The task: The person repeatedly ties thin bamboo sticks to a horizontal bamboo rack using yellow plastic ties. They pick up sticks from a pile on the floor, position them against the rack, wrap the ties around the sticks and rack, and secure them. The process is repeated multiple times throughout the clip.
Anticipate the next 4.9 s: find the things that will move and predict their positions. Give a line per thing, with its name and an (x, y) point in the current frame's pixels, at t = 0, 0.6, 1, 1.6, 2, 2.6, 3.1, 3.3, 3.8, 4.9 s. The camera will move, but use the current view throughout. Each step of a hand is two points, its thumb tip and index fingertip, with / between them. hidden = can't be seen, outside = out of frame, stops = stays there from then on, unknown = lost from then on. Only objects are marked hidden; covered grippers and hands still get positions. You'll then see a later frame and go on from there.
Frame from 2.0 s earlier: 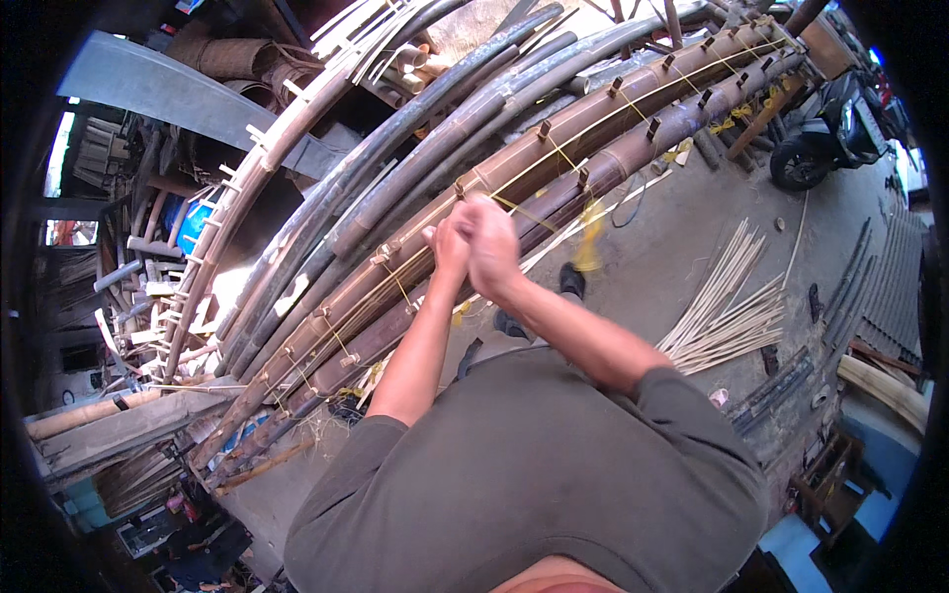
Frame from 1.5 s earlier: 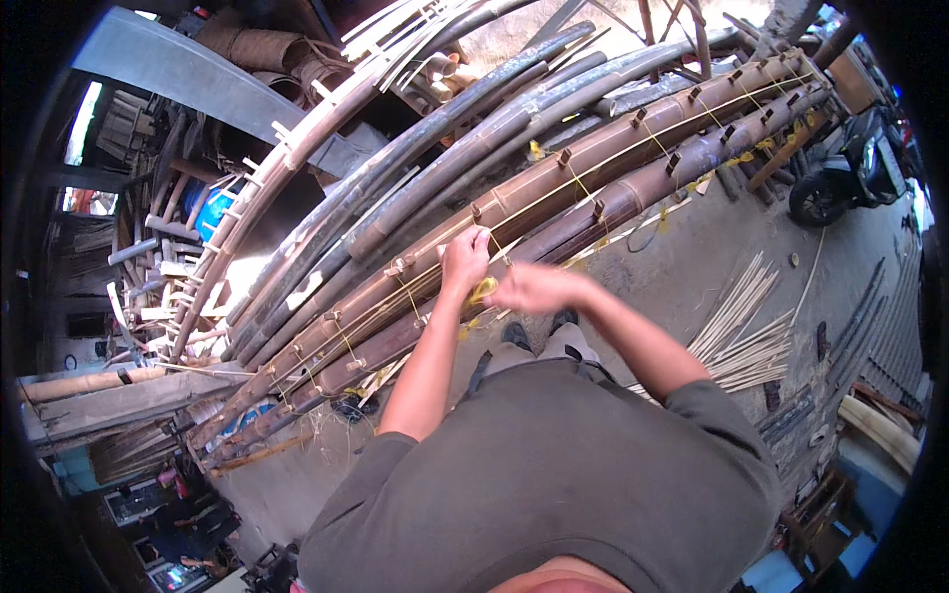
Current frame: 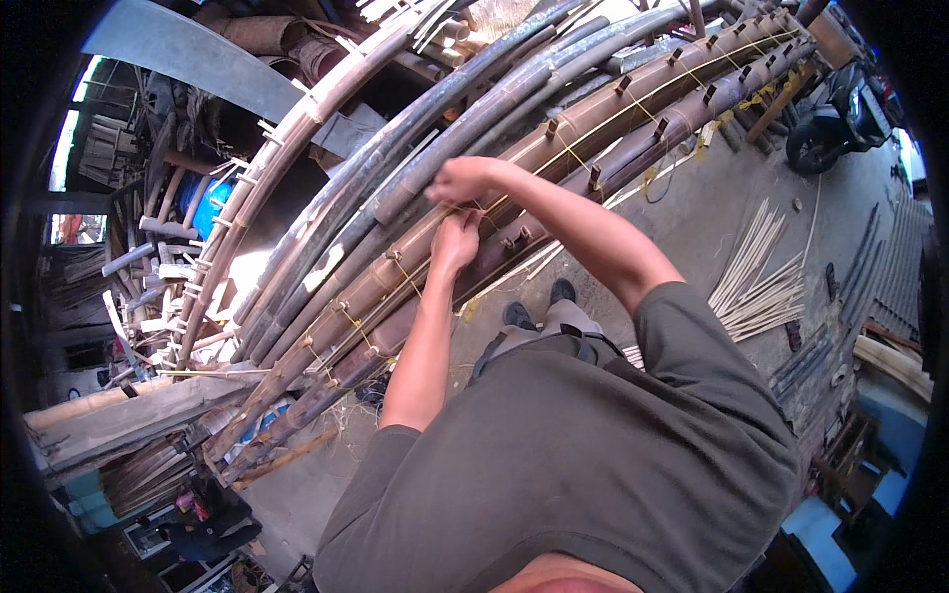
yellow plastic tie: (408, 277) (408, 277) (408, 277) (368, 276) (421, 294) (410, 281) stops
yellow plastic tie: (356, 326) (356, 326) (356, 326) (356, 326) (356, 326) (356, 326) (257, 340) (312, 349) (332, 354) (294, 374)
left hand: (473, 215)/(474, 216) (439, 160)/(442, 160) (396, 256)/(395, 255) (416, 277)/(414, 266) (411, 277)/(413, 276) (365, 234)/(365, 233) (369, 327)/(371, 316) (366, 323)/(371, 318) (313, 256)/(326, 252) (327, 361)/(337, 354)
right hand: (418, 186)/(441, 192) (503, 306)/(523, 305) (466, 337)/(466, 327) (349, 253)/(373, 241) (422, 355)/(444, 353) (434, 365)/(428, 350) (290, 316)/(304, 321) (311, 301)/(332, 306) (382, 389)/(400, 388) (277, 327)/(286, 338)

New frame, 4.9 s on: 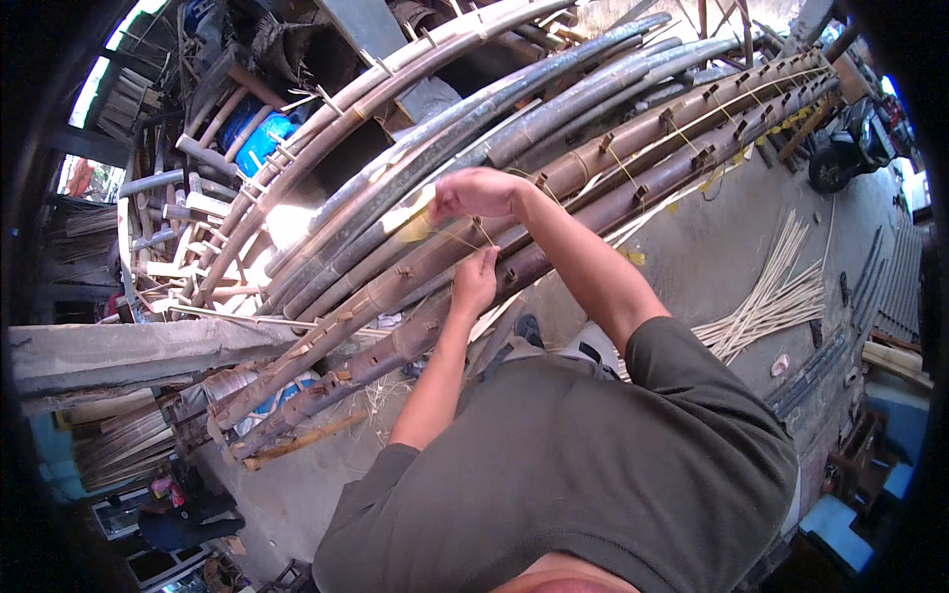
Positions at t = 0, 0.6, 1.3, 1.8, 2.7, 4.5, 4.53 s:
thin bamboo stick: hidden hidden hidden hidden (771, 368) (809, 142) (810, 142)
yellow plastic tie: (467, 237) (509, 265) (505, 262) hidden hidden hidden hidden
left hand: (494, 247)/(497, 247) (503, 246)/(508, 247) (530, 144)/(514, 136) (713, 325)/(710, 317) (704, 328)/(689, 319) (680, 110)/(662, 111) (692, 104)/(673, 102)
right hand: (442, 188)/(447, 206) (518, 332)/(529, 333) (604, 298)/(599, 286) (693, 327)/(689, 328) (724, 408)/(723, 413) (798, 140)/(790, 142) (801, 141)/(793, 144)

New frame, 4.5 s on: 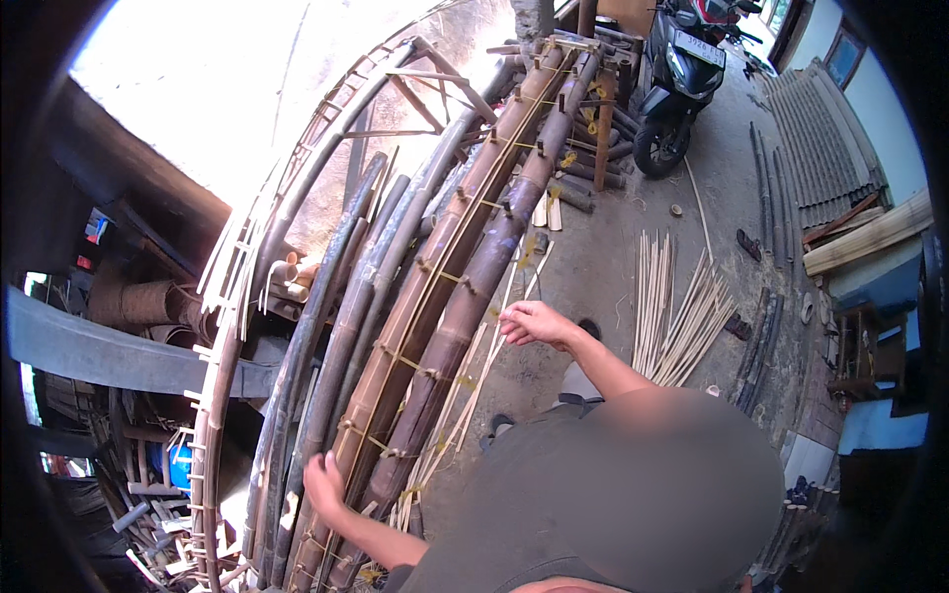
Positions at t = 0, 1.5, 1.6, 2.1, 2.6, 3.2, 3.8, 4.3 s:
thin bamboo stick: (494, 350) (545, 101) (544, 102) (538, 96) (528, 104) (553, 84) (553, 85) (543, 78)
yellow plastic tie: hidden (551, 78) (561, 80) (529, 77) (557, 71) stops
yellow plastic tie: hidden (566, 47) (566, 47) (566, 47) (566, 47) (585, 46) (581, 34) (568, 59)
left hand: (330, 454)/(322, 456) (550, 86)/(545, 88) (551, 88)/(545, 90) (551, 82)/(550, 87) (509, 56)/(514, 61) (568, 61)/(563, 63) (566, 60)/(564, 63) (514, 53)/(511, 59)
right hand: (506, 312)/(499, 322) (585, 99)/(579, 106) (582, 84)/(574, 88) (514, 66)/(520, 74) (587, 103)/(595, 109) (606, 47)/(602, 48) (582, 41)/(585, 51) (602, 81)/(609, 86)

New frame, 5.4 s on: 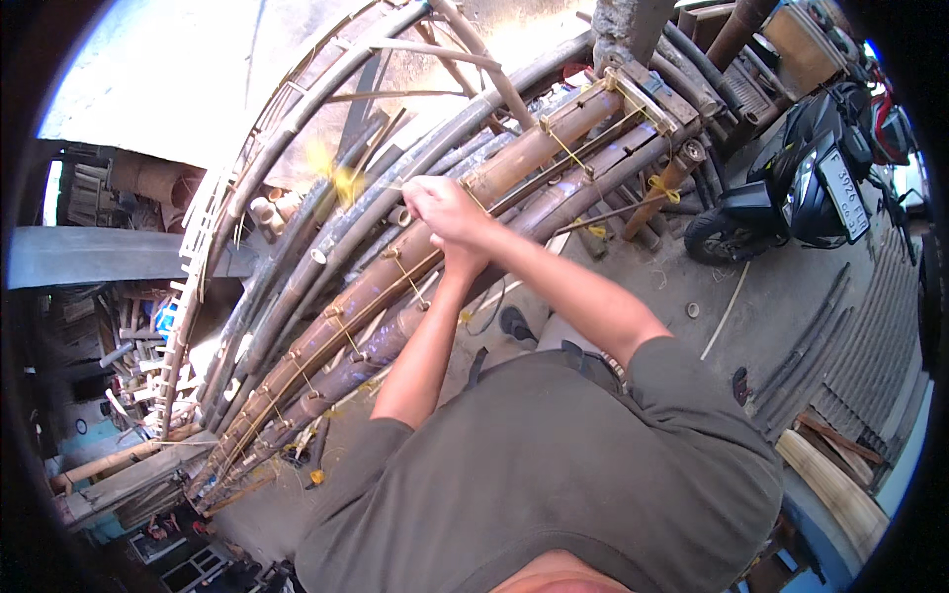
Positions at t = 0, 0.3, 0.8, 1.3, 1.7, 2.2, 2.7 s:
thin bamboo stick: (371, 322) (376, 323) (345, 335) (329, 341) (330, 345) (311, 363) (299, 375)
yellow plastic tie: (400, 188) (416, 156) (486, 225) (481, 211) stops
yellow plastic tie: (408, 279) (408, 279) (414, 265) (421, 248) (372, 276) (412, 286) (394, 295)
yellow plastic tie: (347, 334) (347, 334) (347, 334) (347, 334) (347, 334) (347, 334) (371, 326)
left hand: (487, 221)/(478, 216) (477, 216)/(479, 218) (446, 152)/(441, 154) (414, 277)/(410, 266) (407, 270)/(413, 268) (382, 207)/(386, 207) (359, 323)/(356, 308)
right hand: (429, 184)/(427, 194) (453, 219)/(460, 220) (503, 299)/(508, 296) (392, 280)/(384, 288) (364, 305)/(382, 305) (431, 350)/(439, 345) (350, 335)/(345, 344)

